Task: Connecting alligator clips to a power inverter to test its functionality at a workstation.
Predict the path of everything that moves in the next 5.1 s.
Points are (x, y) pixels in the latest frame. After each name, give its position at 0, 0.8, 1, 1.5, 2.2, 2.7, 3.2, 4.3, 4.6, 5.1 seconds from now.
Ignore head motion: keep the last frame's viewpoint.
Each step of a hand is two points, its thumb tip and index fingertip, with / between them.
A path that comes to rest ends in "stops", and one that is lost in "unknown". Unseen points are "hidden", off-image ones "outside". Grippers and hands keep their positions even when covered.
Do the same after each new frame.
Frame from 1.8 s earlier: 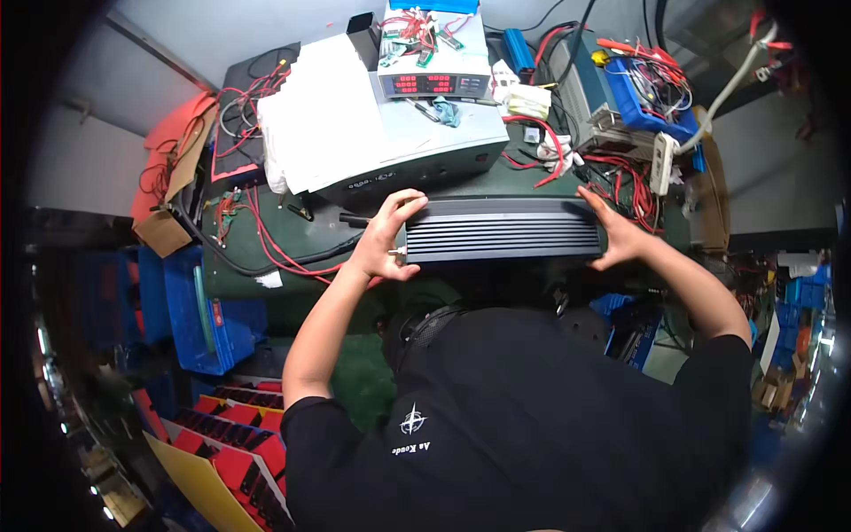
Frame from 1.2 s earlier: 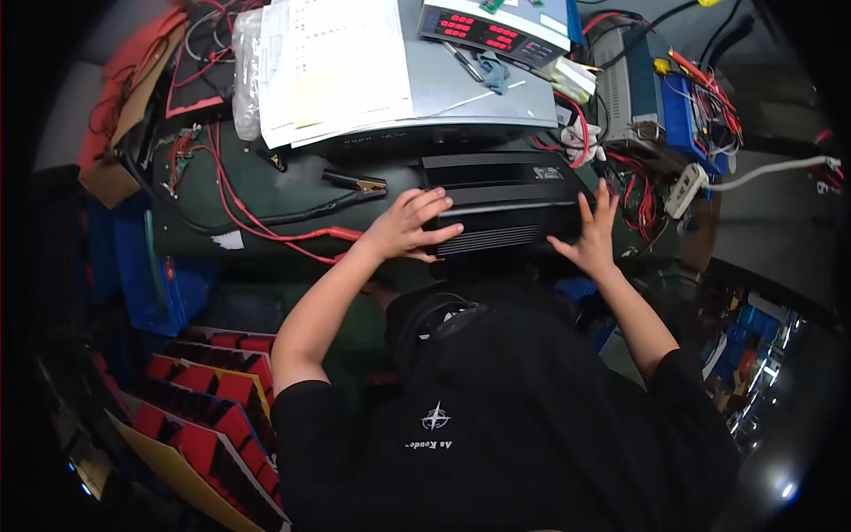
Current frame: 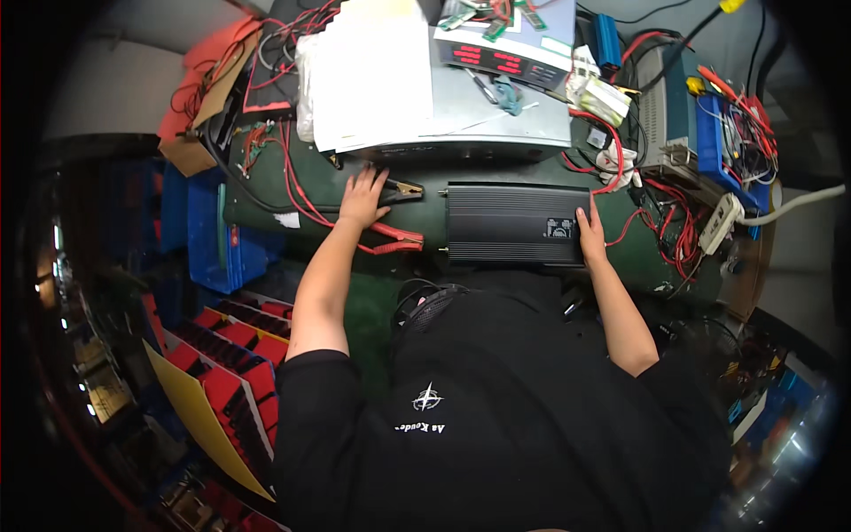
black ribbed power inverter: (516, 225) (528, 224) (527, 222) (526, 218) (520, 212) (513, 209) (507, 209) (505, 206) (508, 208) (520, 212)
black alligator clamp: (398, 192) (412, 185) (413, 185) (417, 184) (410, 186) stops
red alligator clamp: (398, 239) (398, 239) (398, 239) (398, 239) (405, 242) (408, 236) (405, 236) (409, 235) (414, 233) (389, 235)
left hand: (388, 210)/(385, 169) (421, 200)/(406, 174) (421, 200)/(406, 175) (423, 197)/(408, 172) (409, 234)/(399, 193) (392, 254)/(391, 207) (386, 255)/(389, 218) (388, 254)/(391, 220) (394, 254)/(395, 218) (494, 204)/(504, 183)
right hand: (579, 207)/(587, 192) (589, 209)/(588, 209) (588, 207)/(587, 207) (586, 199)/(580, 201) (581, 193)/(577, 195) (577, 192)/(572, 194) (571, 192)/(568, 193) (569, 190)/(566, 191) (572, 193)/(571, 194) (591, 276)/(595, 248)

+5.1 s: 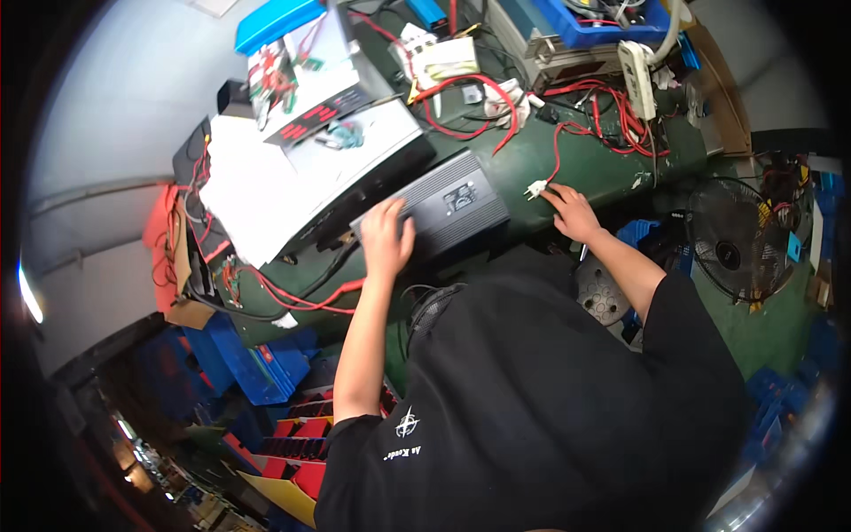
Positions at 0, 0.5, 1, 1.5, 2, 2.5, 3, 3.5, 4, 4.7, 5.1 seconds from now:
white plug with red cord: (537, 189) (536, 187) (498, 164) (487, 165) stops
left hand: (407, 222)/(400, 200) (478, 153)/(468, 155) (444, 182)/(439, 169) (431, 238)/(416, 224) stops
right hand: (558, 218)/(543, 191) (538, 194)/(530, 179) (503, 173)/(494, 158) (496, 172)/(483, 158) (508, 176)/(501, 162) (546, 176)/(552, 198) stops

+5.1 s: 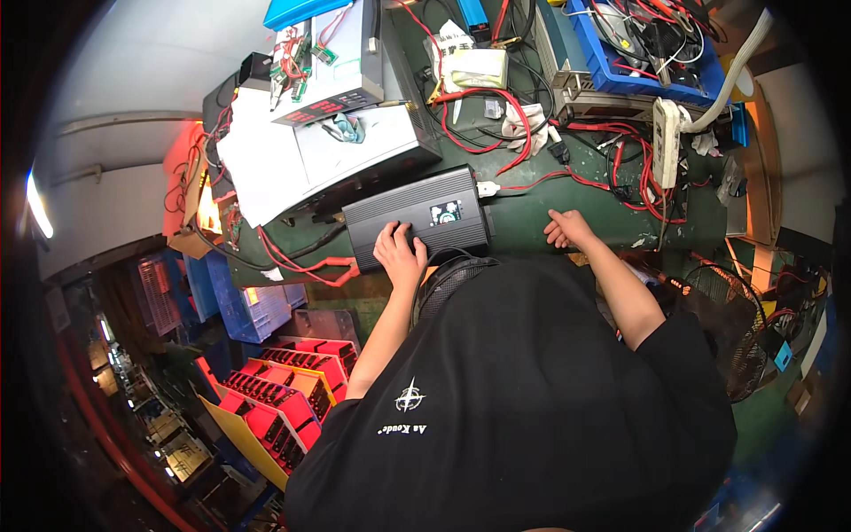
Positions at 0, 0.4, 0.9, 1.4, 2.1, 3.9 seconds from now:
white plug with red cord: (488, 189) (488, 189) (488, 189) (486, 190) (492, 216) (493, 215)
right hand: (548, 209)/(547, 232) (549, 209)/(547, 231) (528, 231)/(535, 237) (492, 203)/(485, 180) (493, 224)/(489, 208) unknown

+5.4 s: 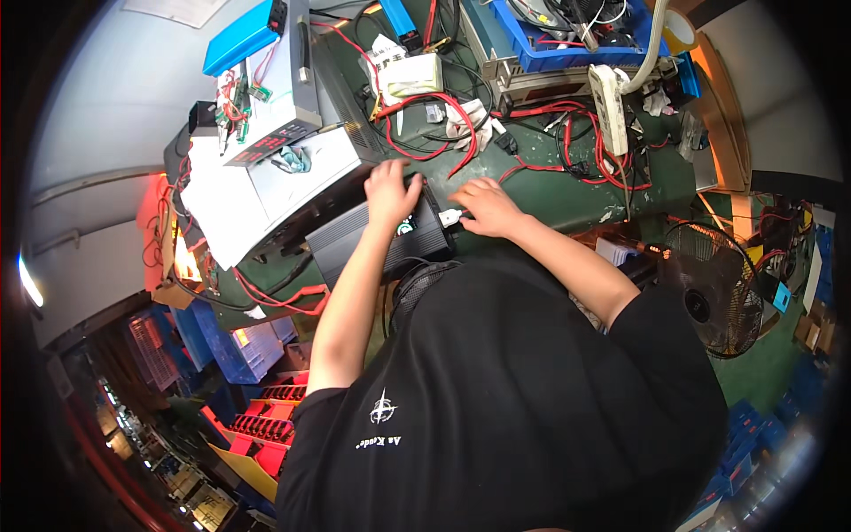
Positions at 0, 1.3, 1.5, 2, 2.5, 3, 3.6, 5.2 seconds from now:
black ribbed power inverter: (379, 235) (377, 246) (375, 242) (381, 237) (383, 234) (382, 234) (378, 236) (333, 427)
white plug with red cord: (451, 217) (447, 219) (459, 214) (460, 200) (460, 200) (460, 200) (460, 200) hidden
left hand: (416, 181)/(403, 167) (426, 176)/(416, 169) (418, 186)/(412, 174) (332, 302)/(311, 282) (333, 302)/(316, 280) (317, 262)/(299, 244) (322, 259)/(307, 242) (353, 450)/(355, 423)
right hand: (462, 218)/(451, 200) (453, 226)/(445, 212) (466, 223)/(459, 208) (471, 187)/(465, 162) (399, 252)/(387, 219) (393, 251)/(380, 217) (370, 223)/(358, 200) (308, 481)/(269, 442)

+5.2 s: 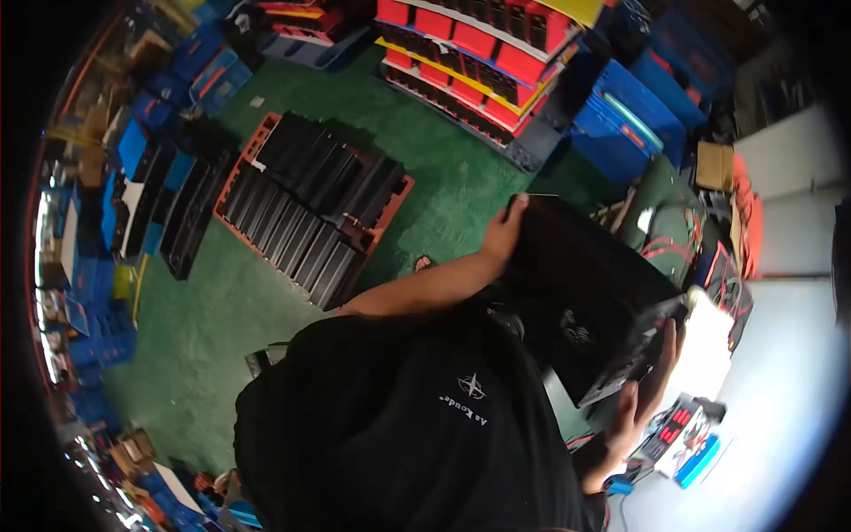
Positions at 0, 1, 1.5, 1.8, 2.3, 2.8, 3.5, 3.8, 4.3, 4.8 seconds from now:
black ribbed power inverter: (592, 299) (373, 56) (312, 164) (330, 183) (343, 187) (344, 196) (344, 196) (344, 196) hidden hidden
black ribbed power inverter: (380, 192) (380, 192) (380, 192) (380, 192) (380, 192) (379, 202) (383, 187) (341, 191) (395, 188) (508, 318)
left hand: (525, 203)/(527, 212) (324, 125)/(348, 116) (366, 204)/(376, 208) (420, 243)/(430, 241) (396, 218)/(406, 220) (366, 221)/(365, 241) (371, 217)/(379, 237) (353, 230)/(358, 253) (492, 250)/(473, 245) (617, 313)/(579, 316)
right hand: (651, 388)/(680, 343) (411, 89)/(387, 65) (334, 154)/(296, 139) (345, 184)/(310, 181) (356, 196)/(326, 194) (394, 161)/(392, 156) (387, 156)/(395, 157) (350, 148)/(343, 144) (302, 183)/(323, 191) (395, 364)/(423, 357)

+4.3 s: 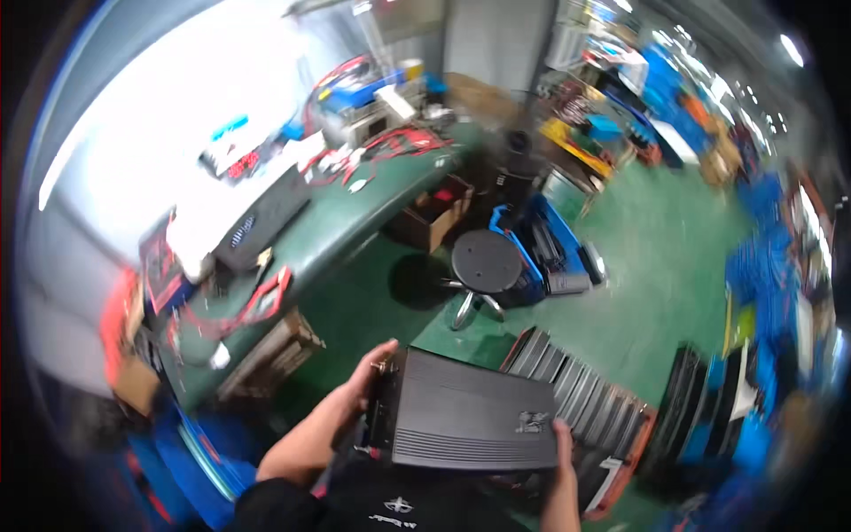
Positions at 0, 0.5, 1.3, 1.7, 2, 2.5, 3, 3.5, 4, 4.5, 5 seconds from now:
black ribbed power inverter: (465, 415) (379, 287) (327, 236) (345, 228) stops
black alligator clamp: hidden (263, 273) (263, 273) (263, 273) (263, 273) (274, 282) (280, 275) (286, 266) stops
left hand: (378, 347)/(395, 356) (280, 268)/(312, 278) (279, 242)/(291, 260) (287, 242)/(292, 251) (295, 242)/(298, 250) (279, 291)/(262, 281) (286, 283)/(267, 278) (290, 274)/(273, 272) stops
right hand: (562, 422)/(540, 421) (470, 257)/(448, 265) (359, 205)/(357, 209) (364, 184)/(364, 189) (360, 183)/(363, 187) (358, 181)/(365, 184) (352, 178)/(359, 187) (346, 175)/(357, 182) (343, 173)/(350, 176) stops

